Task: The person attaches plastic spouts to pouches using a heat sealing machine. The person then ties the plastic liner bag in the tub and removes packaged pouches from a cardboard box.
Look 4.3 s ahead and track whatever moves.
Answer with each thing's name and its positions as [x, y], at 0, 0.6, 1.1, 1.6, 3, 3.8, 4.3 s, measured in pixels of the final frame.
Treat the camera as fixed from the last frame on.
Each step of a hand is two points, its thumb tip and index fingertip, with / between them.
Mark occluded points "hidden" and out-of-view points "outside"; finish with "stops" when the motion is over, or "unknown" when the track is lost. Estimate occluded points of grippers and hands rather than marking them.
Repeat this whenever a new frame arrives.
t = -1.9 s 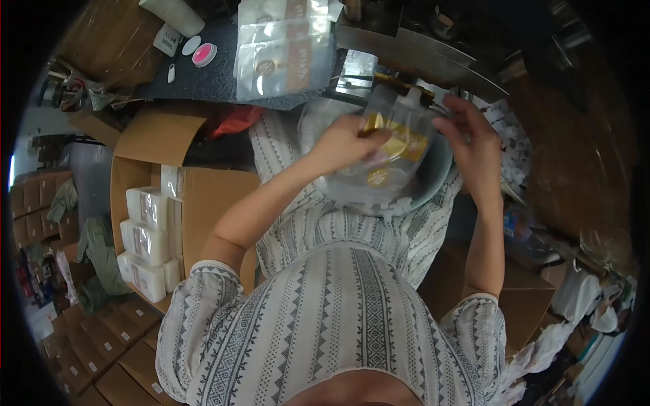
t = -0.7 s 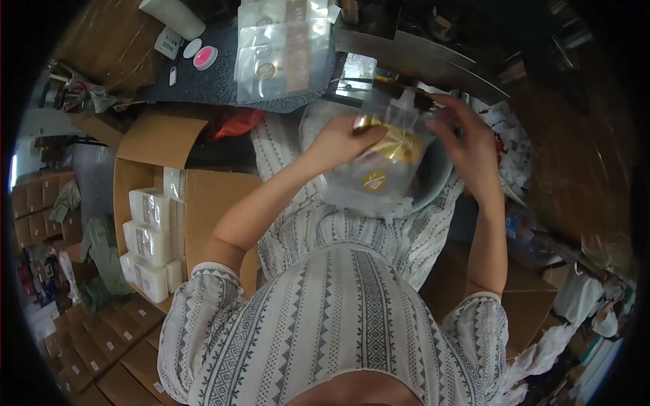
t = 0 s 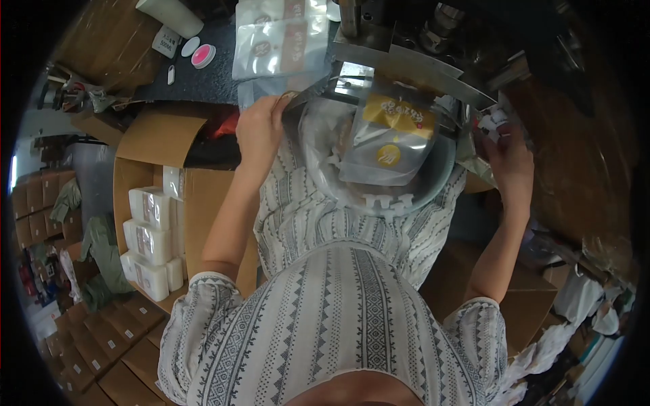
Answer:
clear pouch with gold label: [276, 93] [382, 154] [386, 143] [386, 143] hidden hidden hidden
clear pouch with gold label: [278, 50] [278, 50] [277, 51] [333, 125] [386, 140] hidden hidden
clear pouch with gold label: hidden hidden hidden hidden [284, 77] [378, 146] [387, 135]
white plastic spout: [490, 126] [409, 105] [405, 101] [401, 96] hidden hidden hidden
white plastic spout: hidden hidden hidden [408, 124] [391, 122] hidden hidden
left hand: [289, 110]/[283, 100] [372, 144]/[366, 145] [321, 72]/[295, 47] [325, 136]/[326, 130] [292, 63]/[280, 44] [363, 153]/[363, 148] [328, 80]/[311, 62]
right hand: [490, 145]/[499, 134] [423, 128]/[419, 104] [487, 135]/[489, 124] [406, 138]/[410, 116] [491, 135]/[492, 122] [411, 134]/[406, 115] [486, 135]/[488, 129]

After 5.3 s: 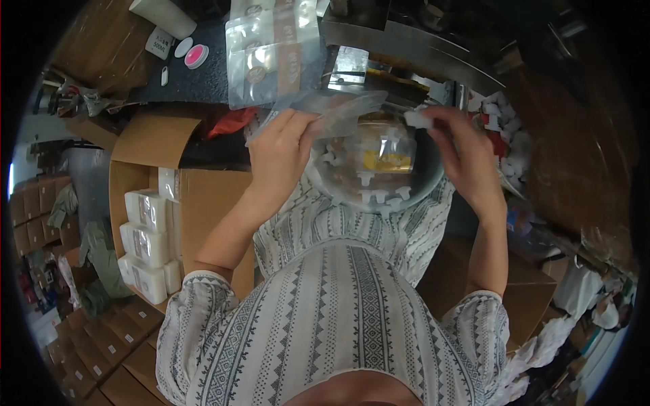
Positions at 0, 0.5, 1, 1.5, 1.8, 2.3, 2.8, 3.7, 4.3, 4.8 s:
clear pouch with gold label: [320, 112] [372, 139] [387, 136] [384, 128] hidden hidden hidden hidden hidden hidden
clear pouch with gold label: [272, 74] [272, 74] [272, 74] [289, 102] [367, 137] [386, 131] [386, 131] hidden hidden hidden
clear pouch with gold label: hidden hidden hidden [271, 50] [271, 50] [271, 50] [284, 108] [385, 128] [385, 128] hidden
clear pouch with gold label: hidden hidden hidden hidden hidden hidden [271, 48] [273, 48] [331, 124] [382, 132]
white plastic spout: [417, 120] [408, 138] hidden hidden hidden hidden hidden hidden hidden hidden
white plastic spout: hidden hidden hidden [449, 119] [395, 125] hidden hidden hidden hidden hidden
left hand: [314, 126]/[313, 118] [360, 155]/[354, 150] [379, 106]/[373, 113] [289, 117]/[284, 112] [344, 147]/[346, 141] [338, 60]/[317, 50] [286, 119]/[285, 115] [308, 75]/[292, 52] [328, 138]/[327, 134] [377, 98]/[375, 110]
right hand: [438, 128]/[436, 111] [424, 146]/[415, 128] [478, 128]/[480, 118] [453, 135]/[452, 114] [404, 137]/[393, 112] [473, 111]/[477, 97] [398, 113]/[397, 95] [479, 125]/[482, 112] [381, 130]/[381, 110] [479, 134]/[483, 124]

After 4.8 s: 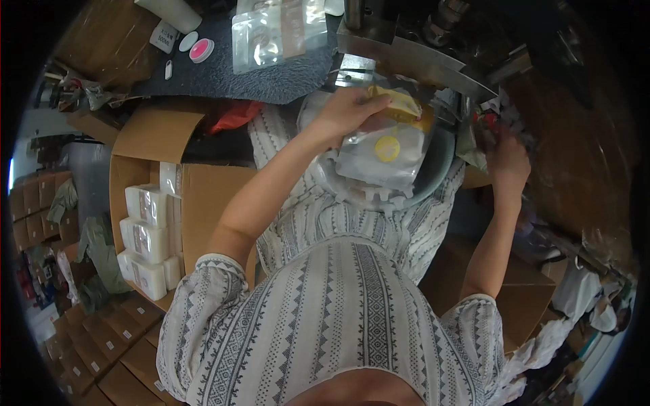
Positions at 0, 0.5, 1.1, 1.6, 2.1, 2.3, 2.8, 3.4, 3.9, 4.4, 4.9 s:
clear pouch with gold label: [278, 43] [279, 81] [349, 118] [394, 130] [392, 120] [392, 120] [392, 120] hidden hidden hidden hidden
clear pouch with gold label: hidden hidden hidden hidden [283, 31] [287, 67] [282, 97] [381, 152] [387, 124] [390, 133] [390, 133]
white plastic spout: hidden [482, 122] [400, 131] [407, 110] [411, 94] [413, 89] [413, 89] hidden hidden hidden hidden
white plastic spout: hidden hidden hidden hidden hidden hidden [479, 118] [412, 115] hidden hidden hidden
left hand: [385, 95]/[383, 108] [287, 96]/[282, 92] [343, 142]/[340, 137] [392, 93]/[394, 107] [310, 5]/outside [320, 34]/[296, 13] [291, 118]/[292, 97] [370, 152]/[370, 150] [381, 108]/[375, 110] [316, 108]/[297, 72] [310, 106]/[297, 74]
right hand: [485, 134]/[488, 125] [484, 133]/[490, 123] [417, 135]/[412, 117] [478, 115]/[486, 102] [480, 109]/[485, 96] [479, 110]/[484, 106] [475, 125]/[480, 114] [421, 130]/[419, 112] [353, 192]/[345, 176] [353, 161]/[360, 133] [486, 100]/[487, 90]

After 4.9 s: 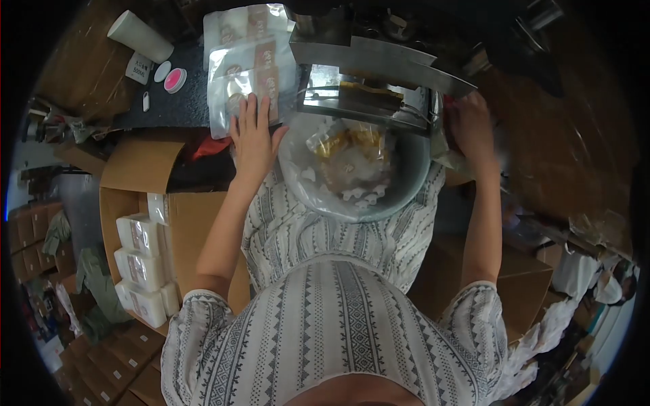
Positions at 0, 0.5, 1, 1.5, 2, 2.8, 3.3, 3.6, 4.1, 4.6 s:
clear pouch with gold label: [252, 101] [256, 116] [310, 138] [359, 144] [362, 141] hidden hidden hidden hidden hidden
clear pouch with gold label: hidden [248, 73] [248, 73] [248, 73] [250, 103] [360, 146] [361, 143] [361, 143] [361, 143] hidden
clear pouch with gold label: hidden hidden hidden hidden hidden [248, 86] [252, 106] [252, 110] [267, 125] [316, 141]
white plastic spout: hidden [465, 122] [373, 130] hidden hidden hidden hidden hidden hidden hidden
left hand: [282, 128]/[266, 98] [253, 131]/[255, 126] [294, 155]/[296, 147] [359, 116]/[361, 120] [263, 123]/[257, 108] [355, 122]/[358, 130] [273, 126]/[264, 101] [260, 126]/[259, 116] [276, 140]/[274, 137] [305, 152]/[302, 148]
right hand: [455, 100]/[455, 89] [468, 130]/[470, 118] [381, 140]/[385, 129] [428, 131]/[431, 118] [459, 136]/[460, 122] [421, 129]/[427, 107] [459, 123]/[460, 113] [463, 140]/[461, 131] [462, 127]/[461, 124] [383, 138]/[386, 124]

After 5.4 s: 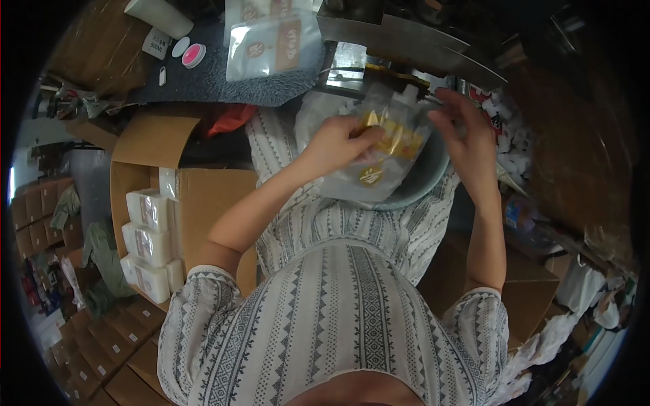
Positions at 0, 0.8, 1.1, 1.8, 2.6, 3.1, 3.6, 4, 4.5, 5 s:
clear pouch with gold label: [384, 147] [384, 123] hidden hidden hidden hidden hidden hidden hidden hidden
clear pouch with gold label: [273, 51] [277, 98] [348, 123] [386, 124] hidden hidden hidden hidden hidden hidden
clear pouch with gold label: hidden [271, 50] [271, 50] [277, 63] [385, 121] [436, 107] [436, 107] hidden hidden hidden
clear pouch with gold label: hidden hidden hidden hidden [272, 44] [272, 44] [270, 67] [269, 74] [275, 80] [340, 118]
white plastic spout: hidden [447, 110] [386, 116] hidden hidden hidden hidden hidden hidden hidden
left hand: [382, 135]/[374, 144] [284, 112]/[281, 106] [340, 136]/[337, 132] [307, 82]/[294, 61] [384, 105]/[381, 118] [285, 21]/[285, 23] [301, 28]/[279, 8] [288, 82]/[271, 54] [280, 107]/[281, 97] [317, 136]/[323, 124]
right hand: [433, 115]/[435, 101] [452, 118]/[457, 100] [389, 124]/[384, 105] [492, 122]/[493, 111] [413, 136]/[415, 116] [387, 395]/[322, 396] [405, 386]/outside [486, 157]/[491, 151] [492, 137]/[495, 127] [427, 130]/[437, 112]

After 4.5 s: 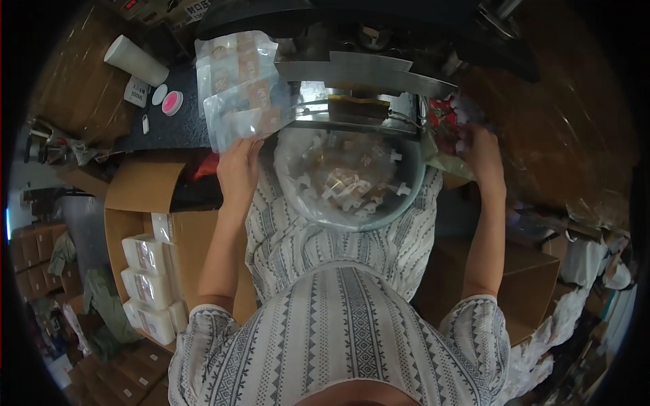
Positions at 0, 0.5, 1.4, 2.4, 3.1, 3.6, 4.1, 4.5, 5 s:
clear pouch with gold label: [249, 122] [311, 151] [354, 152] hidden hidden hidden hidden hidden hidden
clear pouch with gold label: hidden [243, 117] [242, 115] [354, 160] [354, 150] [354, 150] hidden hidden hidden
clear pouch with gold label: hidden hidden hidden [232, 84] [243, 109] [245, 113] [251, 126] [293, 139] [344, 167]
white plastic spout: hidden hidden hidden hidden hidden hidden hidden [406, 140] [366, 117]
left hand: [256, 147]/[256, 138] [292, 171]/[295, 159] [279, 129]/[260, 112] [349, 137]/[349, 145] [276, 140]/[261, 113] [260, 140]/[254, 113] [260, 143]/[257, 140] [288, 157]/[287, 153] [338, 161]/[337, 162]
right hand: [460, 141]/[462, 130] [389, 149]/[396, 130] [453, 129]/[458, 121] [403, 134]/[405, 116] [439, 109]/[442, 95] [447, 126]/[448, 110] [448, 138]/[452, 124] [406, 142]/[405, 129] [383, 138]/[386, 119]

